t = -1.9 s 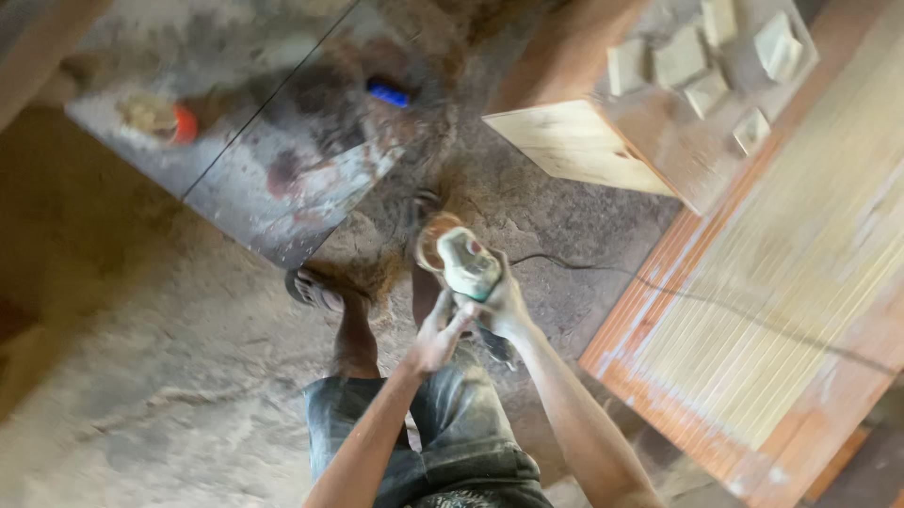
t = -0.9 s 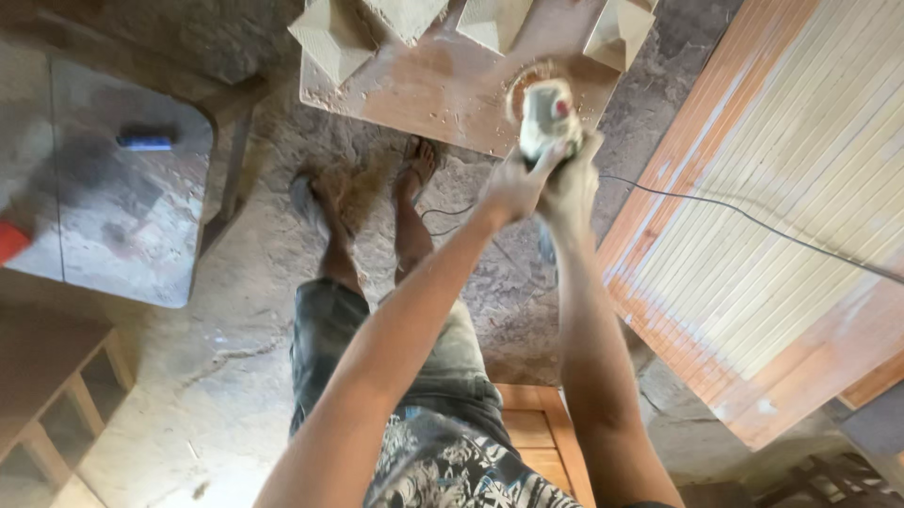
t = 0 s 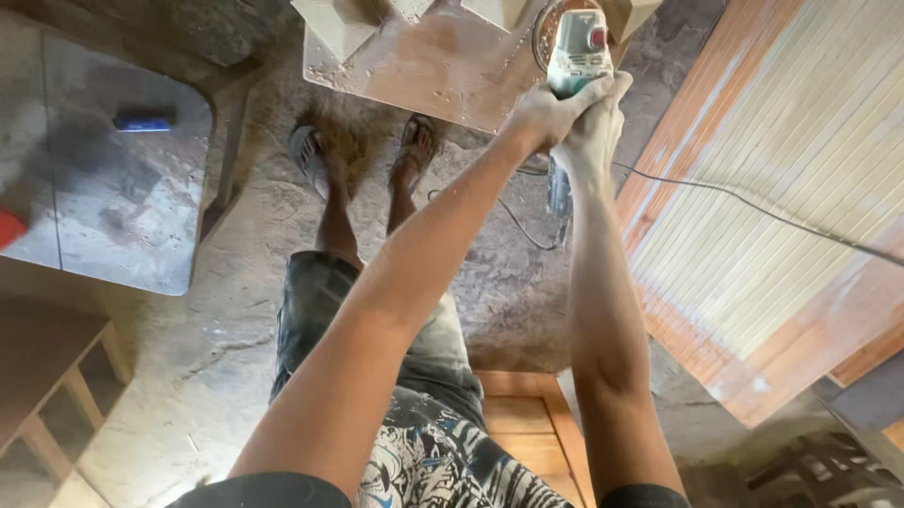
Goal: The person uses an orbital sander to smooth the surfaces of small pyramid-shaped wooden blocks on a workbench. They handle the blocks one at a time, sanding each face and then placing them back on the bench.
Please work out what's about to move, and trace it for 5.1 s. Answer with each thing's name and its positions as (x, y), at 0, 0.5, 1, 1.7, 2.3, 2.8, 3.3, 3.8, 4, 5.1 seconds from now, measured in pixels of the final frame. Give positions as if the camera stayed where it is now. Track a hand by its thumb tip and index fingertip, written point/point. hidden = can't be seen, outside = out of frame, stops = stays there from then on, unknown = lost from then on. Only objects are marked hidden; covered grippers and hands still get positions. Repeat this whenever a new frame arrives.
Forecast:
green corded disc sander: (576, 82) (559, 126) (532, 250) (496, 232) (137, 199) (81, 99) (131, 144) (151, 159) (174, 174) (155, 136)
left hand: (592, 105)/(557, 125) (583, 124)/(557, 122) (479, 180)/(467, 141) (431, 242)/(448, 238) (121, 188)/(157, 184) (55, 87)/(115, 90) (121, 128)/(147, 124) (136, 151)/(174, 154) (155, 152)/(178, 144) (132, 125)/(175, 127)
right hand: (543, 115)/(588, 98) (533, 132)/(584, 111) (510, 251)/(544, 220) (477, 224)/(512, 199) (114, 208)/(125, 160) (61, 111)/(70, 72) (127, 160)/(109, 125) (136, 156)/(144, 121) (148, 148)/(143, 110) (152, 146)/(157, 109)

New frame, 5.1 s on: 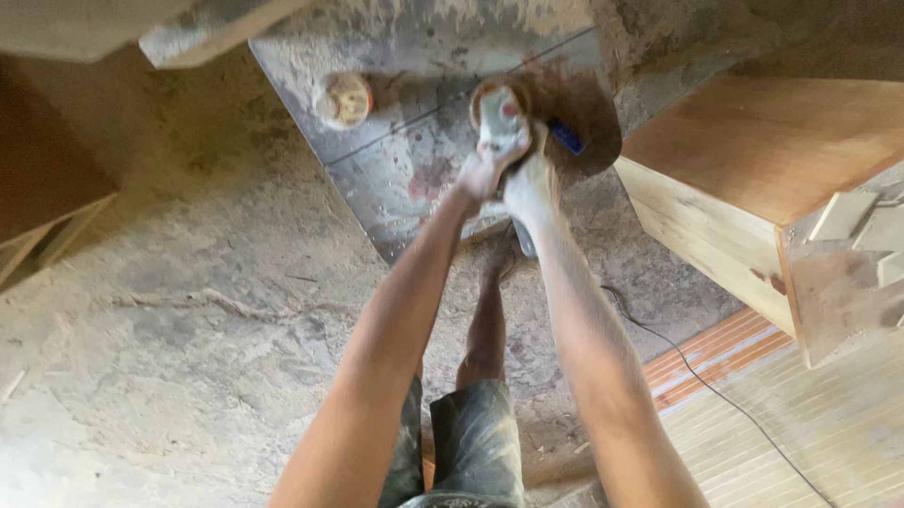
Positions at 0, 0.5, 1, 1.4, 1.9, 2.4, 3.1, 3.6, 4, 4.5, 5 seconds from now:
green corded disc sander: (507, 148) (692, 417) outside outside outside outside (866, 377) (896, 363) outside outside (889, 381)
left hand: (527, 141)/(515, 149) (597, 366)/(594, 316) outside outside outside outside outside/(883, 327) outside/(892, 299) outside/(899, 309) outside/(903, 311) (850, 295)/(832, 304)
right hand: (499, 155)/(534, 131) (766, 432)/(693, 404) outside outside outside outside (825, 370)/(845, 342) (872, 364)/(901, 340) outside outside outside

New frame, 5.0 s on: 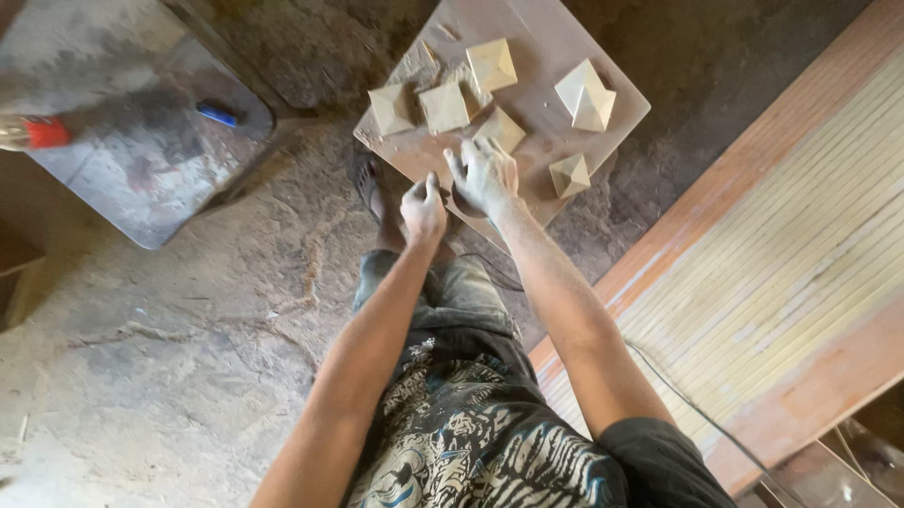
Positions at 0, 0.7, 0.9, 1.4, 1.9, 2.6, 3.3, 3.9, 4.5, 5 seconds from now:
green corded disc sander: (487, 219) (483, 198) stops
left hand: (433, 174)/(444, 186) (390, 208)/(399, 223) (322, 244)/(335, 261) (266, 260)/(282, 274) (298, 285)/(319, 289) (317, 300)/(337, 298) (316, 295)/(332, 296) (313, 294)/(328, 293) (329, 296)/(331, 307) (327, 294)/(328, 289)
right hand: (449, 151)/(468, 160) (447, 119)/(465, 136) (470, 83)/(486, 107) (444, 131)/(463, 141) (422, 147)/(441, 140) (399, 205)/(379, 145) (411, 204)/(402, 141) (461, 143)/(460, 124) (526, 141)/(545, 153) (438, 160)/(448, 145)

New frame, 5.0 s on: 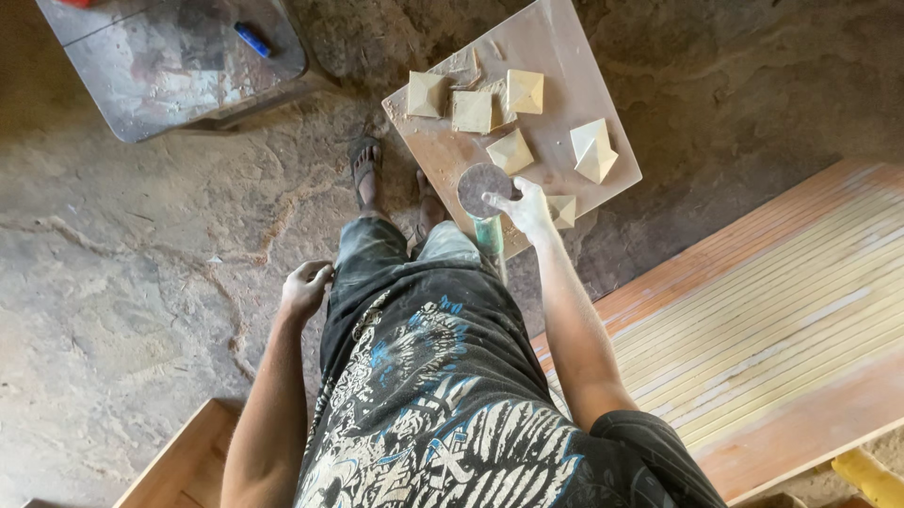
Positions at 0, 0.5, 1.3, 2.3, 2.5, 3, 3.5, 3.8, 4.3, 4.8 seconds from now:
green corded disc sander: (489, 230) (492, 229) (488, 228) (496, 241) (496, 252) (505, 305) (464, 367) (451, 395) (489, 398) (533, 345)
pyramid-shaped wooden block: (562, 212) (562, 212) (562, 212) (562, 212) (562, 212) (562, 212) (562, 212) (562, 212) (570, 187) (605, 259)
left hand: (327, 266)/(328, 263) (415, 220)/(408, 204) (474, 189)/(465, 183) (475, 197)/(467, 192) (481, 204)/(479, 202) (511, 236)/(513, 241) (451, 266)/(452, 255) (512, 214)/(527, 190) (563, 208)/(562, 171) (581, 229)/(620, 235)
right hand: (486, 196)/(497, 188) (489, 193)/(503, 190) (486, 194)/(501, 195) (482, 246)/(503, 225) (478, 258)/(498, 239) (489, 303)/(493, 293) (459, 358)/(457, 349) (444, 384)/(442, 379) (475, 390)/(471, 386) (525, 339)/(517, 334)

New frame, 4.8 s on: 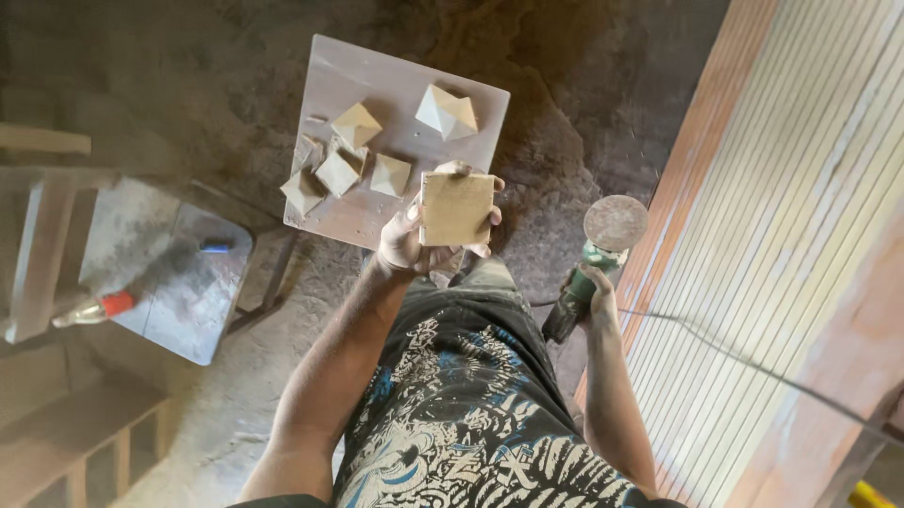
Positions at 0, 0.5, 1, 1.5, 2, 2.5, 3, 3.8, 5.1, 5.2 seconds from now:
green corded disc sander: (593, 268) (595, 265) (649, 243) (625, 209) (619, 208) (618, 219) (641, 256) (627, 270) (613, 239) (614, 237)
pyramid-shaped wooden block: (456, 209) (449, 183) (484, 173) (484, 173) (484, 173) (484, 173) (484, 173) (484, 173) (578, 147) (580, 146)
pyramid-shaped wooden block: (390, 175) (390, 175) (390, 175) (390, 175) (390, 175) (390, 175) (390, 175) (492, 117) (545, 96) (545, 96)
left hand: (416, 209)/(471, 167) (468, 188)/(460, 171) (566, 263)/(562, 247) (552, 225)/(551, 216) (552, 221)/(552, 214) (556, 241)/(556, 236) (589, 309)/(590, 302) (491, 155)/(492, 103) (564, 199)/(580, 170) (565, 187)/(581, 169)
right hand: (587, 267)/(580, 268) (597, 259)/(580, 263) (664, 222)/(649, 212) (642, 188)/(638, 186) (635, 182)/(631, 185) (637, 201)/(630, 196) (660, 245)/(643, 233) (616, 264)/(622, 258) (601, 236)/(610, 227) (600, 234)/(608, 223)

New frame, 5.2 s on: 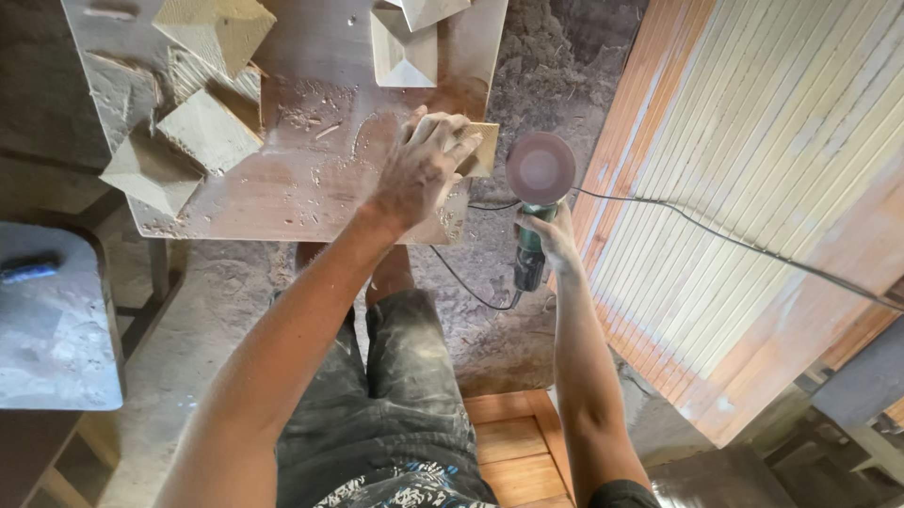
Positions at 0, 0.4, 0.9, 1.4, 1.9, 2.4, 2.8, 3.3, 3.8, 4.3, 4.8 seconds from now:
green corded disc sander: (534, 217) (526, 208) (513, 214) (528, 198) (533, 196) (524, 208) (539, 225) (541, 193) (546, 212) (551, 200) (554, 190)
left hand: (460, 165)/(478, 140) (459, 159)/(476, 126) (465, 180)/(478, 129) (461, 179)/(475, 136) (466, 172)/(477, 121) (465, 174)/(479, 127) (465, 170)/(477, 121) (478, 157)/(487, 128) (481, 162)/(491, 128) (485, 161)/(495, 123) (487, 160)/(498, 122)
right hand: (516, 220)/(524, 194) (507, 204)/(517, 177) (499, 222)/(513, 189) (509, 199)/(527, 166) (510, 202)/(534, 163) (506, 214)/(522, 175) (515, 225)/(539, 189) (519, 197)/(547, 176) (523, 222)/(554, 192) (530, 213)/(569, 173) (533, 197)/(571, 156)

